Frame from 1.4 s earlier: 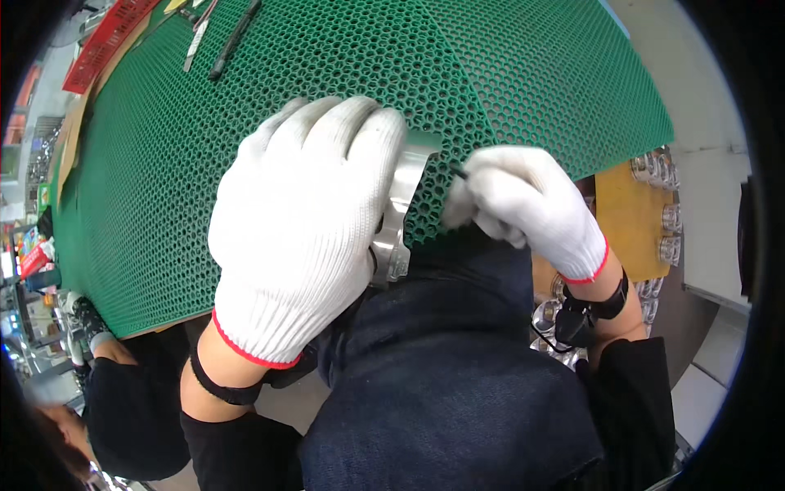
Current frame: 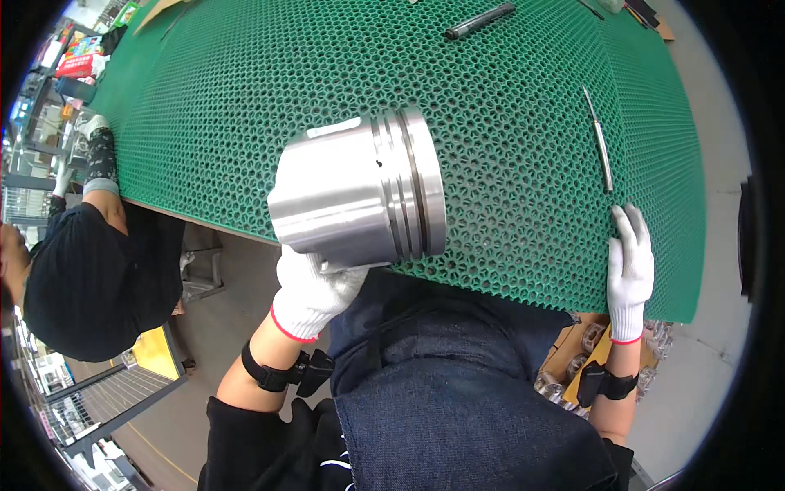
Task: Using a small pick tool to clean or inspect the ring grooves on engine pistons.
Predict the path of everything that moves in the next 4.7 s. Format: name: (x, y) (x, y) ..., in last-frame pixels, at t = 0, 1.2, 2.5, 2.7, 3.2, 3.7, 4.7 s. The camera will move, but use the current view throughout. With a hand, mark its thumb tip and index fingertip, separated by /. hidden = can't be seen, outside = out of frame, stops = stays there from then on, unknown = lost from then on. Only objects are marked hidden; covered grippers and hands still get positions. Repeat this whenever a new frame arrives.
silver engine piston: (358, 189) (185, 75) (182, 85) stops
silver engine piston: hidden (525, 396) (530, 388) (528, 392) (550, 380) (641, 432) (537, 112)
silver engine piston: hidden (554, 390) (530, 381) (531, 386) (554, 370) (689, 359) (415, 43)
silver engine piston: hidden (536, 419) (514, 411) (514, 413) hidden hidden (525, 45)
left hand: (354, 239)/(347, 210) (181, 80)/(176, 51) (513, 191)/(526, 159) (512, 193)/(528, 165) (542, 257)/(576, 232) (414, 188)/(428, 135) (487, 176)/(530, 141)
right hand: (616, 241)/(619, 209) (595, 399)/(602, 396) (508, 388)/(532, 383) (510, 389)/(535, 384) (532, 389)/(550, 375) (670, 389)/(659, 369) (591, 130)/(590, 103)

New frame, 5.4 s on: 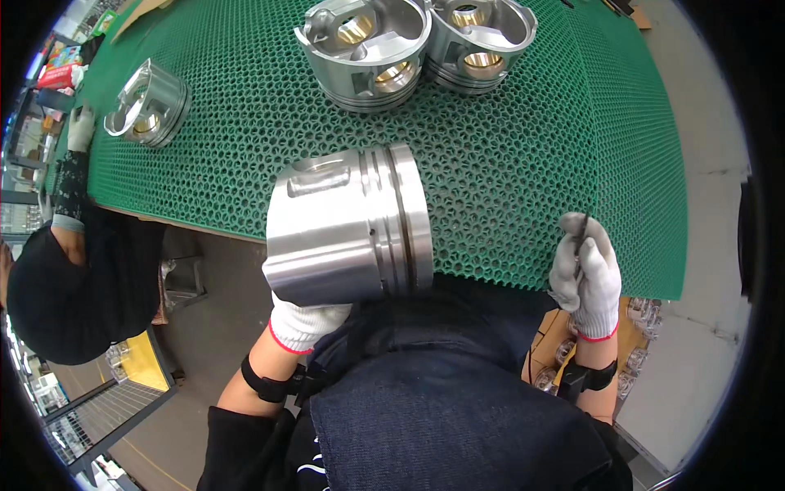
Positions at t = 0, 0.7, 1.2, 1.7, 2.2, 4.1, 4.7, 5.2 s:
silver engine piston: (350, 225) (342, 224) (376, 177) (522, 267) (520, 237) (519, 215) (158, 126) (146, 107)
silver engine piston: (365, 49) (365, 49) (365, 49) (365, 49) (365, 49) (365, 49) (365, 49) (348, 48)
slim metal pick tool: (580, 243) (599, 236) (586, 239) (562, 295) (537, 268) (525, 285) hidden hidden
left hand: (352, 268)/(351, 237) (211, 237)/(280, 191) (350, 239)/(364, 198) (521, 256)/(569, 216) (548, 208)/(579, 181) (567, 174)/(579, 153) (138, 137)/(123, 121) (350, 101)/(342, 47)
right hand: (586, 237)/(557, 219) (613, 241)/(584, 214) (606, 223)/(583, 200) (576, 301)/(568, 283) (557, 290)/(557, 276) (543, 292)/(564, 293) (581, 248)/(582, 249) (577, 252)/(579, 249)

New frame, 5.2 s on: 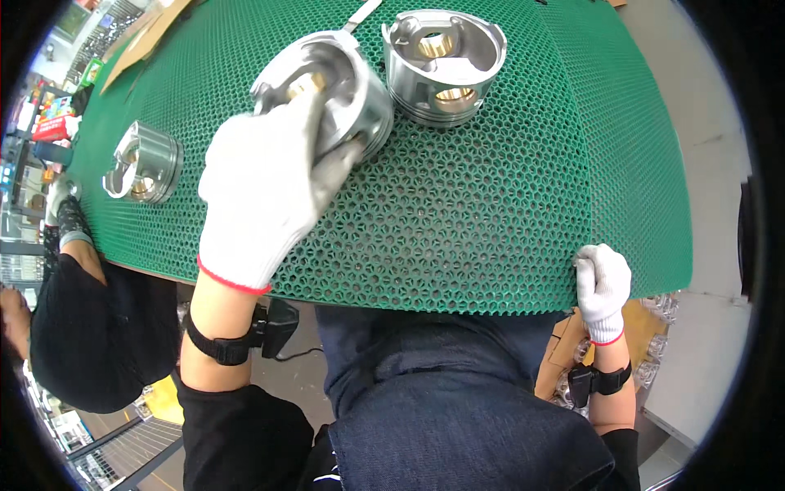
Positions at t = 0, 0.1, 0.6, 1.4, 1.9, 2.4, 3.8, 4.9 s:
silver engine piston: (325, 98) (300, 126) (308, 264) (472, 243) (542, 299) (510, 283) (532, 334) (158, 187)
slim metal pick tool: hidden hidden hidden hidden (549, 290) (515, 346) (540, 355) hidden
left hand: (335, 151)/(319, 98) (305, 176)/(284, 135) (327, 311)/(310, 287) (450, 221)/(462, 155) (541, 274)/(573, 241) (540, 236)/(565, 201) (541, 303)/(568, 270) (365, 170)/(400, 107)
right hand: (579, 260)/(580, 256) (579, 261)/(580, 257) (589, 249)/(587, 246) (578, 269)/(577, 265) (554, 302)/(543, 300) (528, 349)/(547, 348) (544, 364)/(543, 352) (592, 280)/(595, 277)

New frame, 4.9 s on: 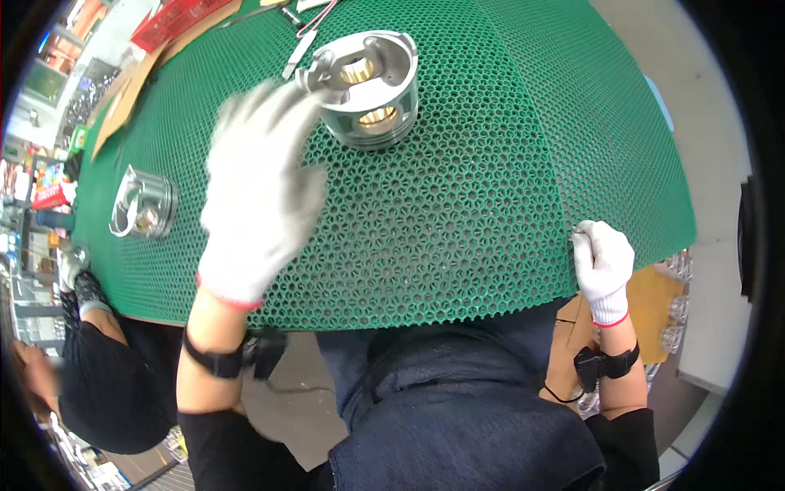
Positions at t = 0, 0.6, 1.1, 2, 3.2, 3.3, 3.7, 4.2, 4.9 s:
silver engine piston: (363, 90) (305, 271) (312, 283) (336, 217) (440, 244) (388, 230) (359, 220) (478, 292) (479, 291)
slim metal pick tool: hidden hidden hidden hidden (481, 340) (485, 335) (501, 312) (524, 276) (477, 350)
left hand: (294, 154)/(302, 88) (313, 302)/(303, 283) (307, 309)/(301, 284) (326, 218)/(293, 165) (453, 195)/(476, 144) (357, 199)/(348, 133) (348, 292)/(267, 218) (459, 272)/(493, 221) (471, 274)/(489, 226)
right hand: (576, 234)/(580, 230) (586, 232)/(587, 226) (588, 224)/(588, 219) (575, 245)/(574, 240) (500, 337)/(520, 329) (530, 321)/(528, 313) (529, 334)/(495, 321) (535, 287)/(515, 297) (494, 345)/(513, 334)

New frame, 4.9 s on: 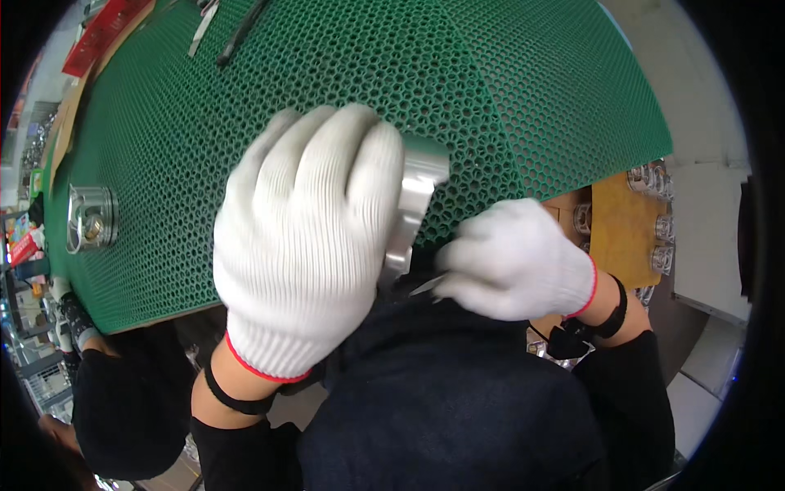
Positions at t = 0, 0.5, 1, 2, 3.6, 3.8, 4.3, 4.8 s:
silver engine piston: (399, 209) (386, 228) (372, 225) (372, 232) hidden hidden (89, 274) (89, 274)
slim metal pick tool: (428, 286) (467, 69) (481, 80) stops
left hand: (388, 192)/(387, 125) (393, 238)/(374, 177) (375, 230)/(362, 176) (369, 236)/(344, 161) (107, 250)/(91, 236) (289, 185)/(308, 144) (335, 170)/(353, 133) (359, 184)/(382, 148)
right hand: (447, 277)/(470, 262) (474, 94)/(443, 69) (472, 216)/(448, 199) (459, 260)/(429, 231) (598, 292)/(607, 278) (529, 382)/(531, 379) (512, 350)/(530, 342) (518, 341)/(522, 339)

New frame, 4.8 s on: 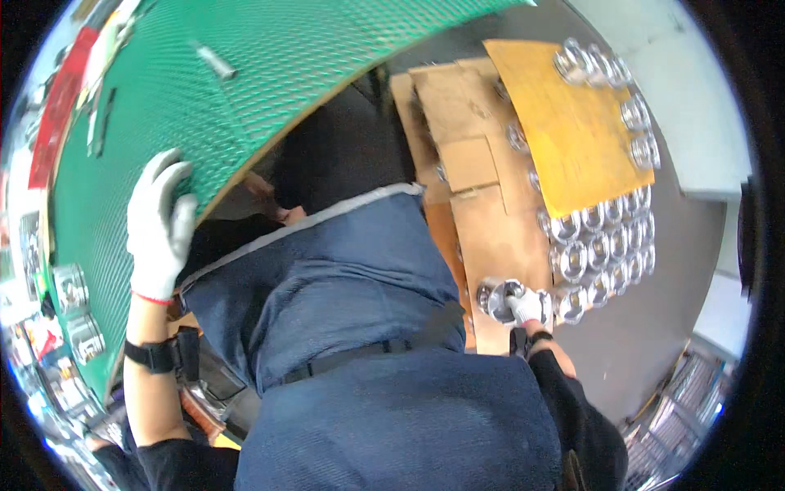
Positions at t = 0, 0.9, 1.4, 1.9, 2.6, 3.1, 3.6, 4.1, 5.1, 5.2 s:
silver engine piston: (500, 300) (166, 140) (128, 161) (142, 239) (151, 246) (133, 251) (144, 236) (167, 201) (144, 217) (139, 215)
silver engine piston: (538, 308) (132, 57) (133, 87) stops
slim metal pick tool: (215, 60) (215, 60) (216, 36) (245, 12) (245, 82) (253, 93) (147, 204) (156, 231) hidden hidden
left hand: (180, 200)/(183, 165) (145, 258)/(133, 252) (126, 214)/(117, 174) (152, 268)/(137, 257) (164, 279)/(144, 268) (113, 252)/(99, 237) (122, 235)/(97, 195) (112, 166)/(122, 135) (121, 244)/(101, 214) (118, 227)/(99, 195)
right hand: (509, 298)/(516, 293) (134, 139)/(136, 103) (252, 41)/(242, 28) (270, 15)/outside (242, 42)/(241, 36) (243, 34)/(246, 31) (145, 205)/(148, 199) (159, 215)/(142, 211) (188, 240)/(207, 261) (171, 233)/(194, 256)

